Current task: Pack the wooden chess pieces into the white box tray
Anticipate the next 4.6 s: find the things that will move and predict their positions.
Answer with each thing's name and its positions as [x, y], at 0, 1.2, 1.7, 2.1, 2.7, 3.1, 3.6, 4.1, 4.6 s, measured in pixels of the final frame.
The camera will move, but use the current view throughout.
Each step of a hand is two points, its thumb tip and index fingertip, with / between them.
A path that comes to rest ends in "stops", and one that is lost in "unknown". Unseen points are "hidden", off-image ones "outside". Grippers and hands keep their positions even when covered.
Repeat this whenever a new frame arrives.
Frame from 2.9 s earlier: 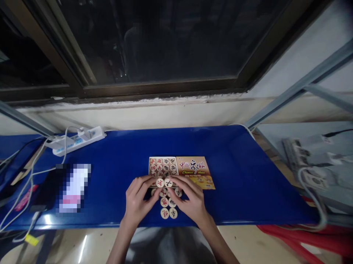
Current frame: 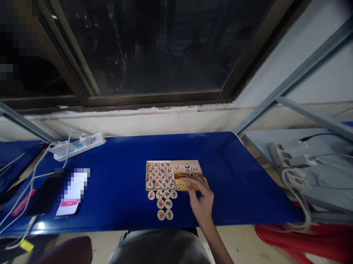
wooden chess piece, red chariot: [151, 195] [151, 195] [151, 195] [149, 195] [159, 189] [157, 183] stops
wooden chess piece, black chariot: [174, 194] [174, 194] [174, 194] [176, 195] [167, 190] [165, 182] stops
wooden chess piece, red chariot: hidden hidden hidden hidden [152, 192] [152, 192] [152, 192] [152, 192] [149, 199]
wooden chess piece, black chariot: hidden hidden hidden hidden [174, 192] [174, 192] [174, 192] [174, 192] [178, 200]
right hand: [189, 182]/[183, 180] [183, 203]/[180, 193] [177, 200]/[176, 190] [179, 199]/[177, 192] [170, 193]/[168, 186] [169, 185]/[166, 175] [173, 186]/[169, 171] [179, 204]/[173, 193] [180, 205]/[177, 197]

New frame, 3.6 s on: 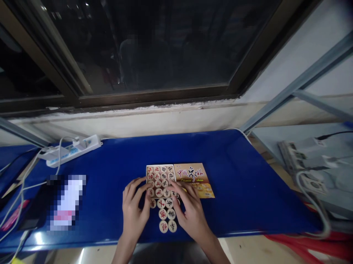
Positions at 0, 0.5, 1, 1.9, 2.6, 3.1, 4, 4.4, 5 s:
wooden chess piece, red chariot: [153, 204] [153, 204] [150, 211] [160, 198] [151, 183] stops
wooden chess piece, black chariot: [176, 202] [176, 202] [181, 211] [168, 196] [172, 181] stops
left hand: [147, 192]/[151, 186] [149, 213]/[154, 204] [147, 216]/[148, 206] [158, 203]/[159, 195] [148, 187]/[151, 180] [148, 189]/[154, 179] [147, 187]/[150, 179] [146, 187]/[151, 180] [150, 229]/[151, 222]
right hand: [175, 196]/[170, 180] [183, 215]/[175, 204] [184, 217]/[180, 208] [171, 200]/[167, 191] [176, 189]/[169, 179] [171, 195]/[163, 181] [187, 190]/[183, 177] [187, 191]/[183, 177] [181, 229]/[179, 225]

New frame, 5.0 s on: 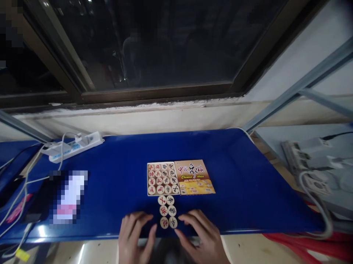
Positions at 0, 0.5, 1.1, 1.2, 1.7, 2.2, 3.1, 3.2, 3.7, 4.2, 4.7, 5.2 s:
wooden chess piece, red cannon: [164, 223] [166, 225] [161, 188] [160, 188] [159, 181] stops
wooden chess piece, black cannon: [173, 222] [174, 224] [169, 189] [169, 188] [168, 181] stops
wooden chess piece, red elephant: [163, 210] [163, 210] [163, 210] [163, 210] [163, 210] [163, 210] [163, 210] [163, 210] [163, 210] [164, 207] [160, 190] [150, 172]
wooden chess piece, black elephant: [172, 210] [172, 210] [172, 210] [172, 210] [172, 210] [172, 210] [172, 210] [172, 210] [172, 210] [173, 208] [169, 191] [174, 171]
left hand: [151, 224]/[152, 217] [162, 229]/[161, 218] [160, 194]/[159, 187] [160, 191]/[158, 185] [157, 184]/[157, 177] [147, 179]/[148, 169] [145, 179]/[149, 170] [145, 179]/[148, 170] [157, 221]/[158, 211] [161, 211]/[163, 202] [161, 195]/[158, 189] [150, 176]/[148, 170]
right hand: [181, 225]/[180, 221] [176, 227]/[175, 218] [172, 193]/[169, 183] [171, 191]/[168, 181] [170, 183]/[168, 173] [176, 185]/[169, 174] [192, 187]/[188, 175] [192, 186]/[190, 175] [175, 217]/[175, 208] [174, 211]/[172, 203] [171, 195]/[169, 187] [174, 175]/[174, 167]

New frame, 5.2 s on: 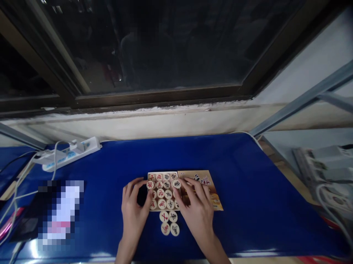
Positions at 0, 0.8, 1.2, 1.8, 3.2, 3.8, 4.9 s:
left hand: [151, 189]/[149, 182] [148, 194]/[154, 182] [144, 194]/[148, 185] [147, 194]/[153, 185] [152, 187]/[152, 182] [152, 191]/[155, 182] [164, 242]/[164, 235]
right hand: [177, 189]/[177, 180] [176, 198]/[168, 189] [178, 197]/[170, 188] [177, 200]/[168, 191] [178, 197]/[171, 187] [177, 198]/[169, 188] [180, 241]/[177, 235]

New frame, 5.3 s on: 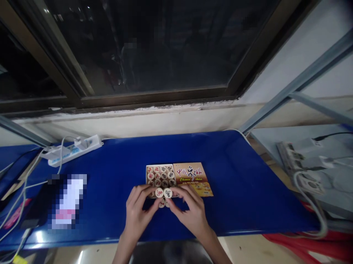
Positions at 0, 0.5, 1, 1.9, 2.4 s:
wooden chess piece, red horse: [159, 192] [158, 191] [155, 175] stops
wooden chess piece, black horse: [168, 193] [167, 191] [167, 174] [164, 176] [164, 176]
left hand: [158, 197]/[157, 190] [159, 196]/[156, 189] [155, 178]/[155, 172] [152, 176]/[156, 167] [152, 209]/[153, 205]
right hand: [171, 197]/[170, 191] [169, 195]/[168, 188] [169, 178]/[170, 172] [172, 179]/[167, 169] [175, 207]/[174, 199]

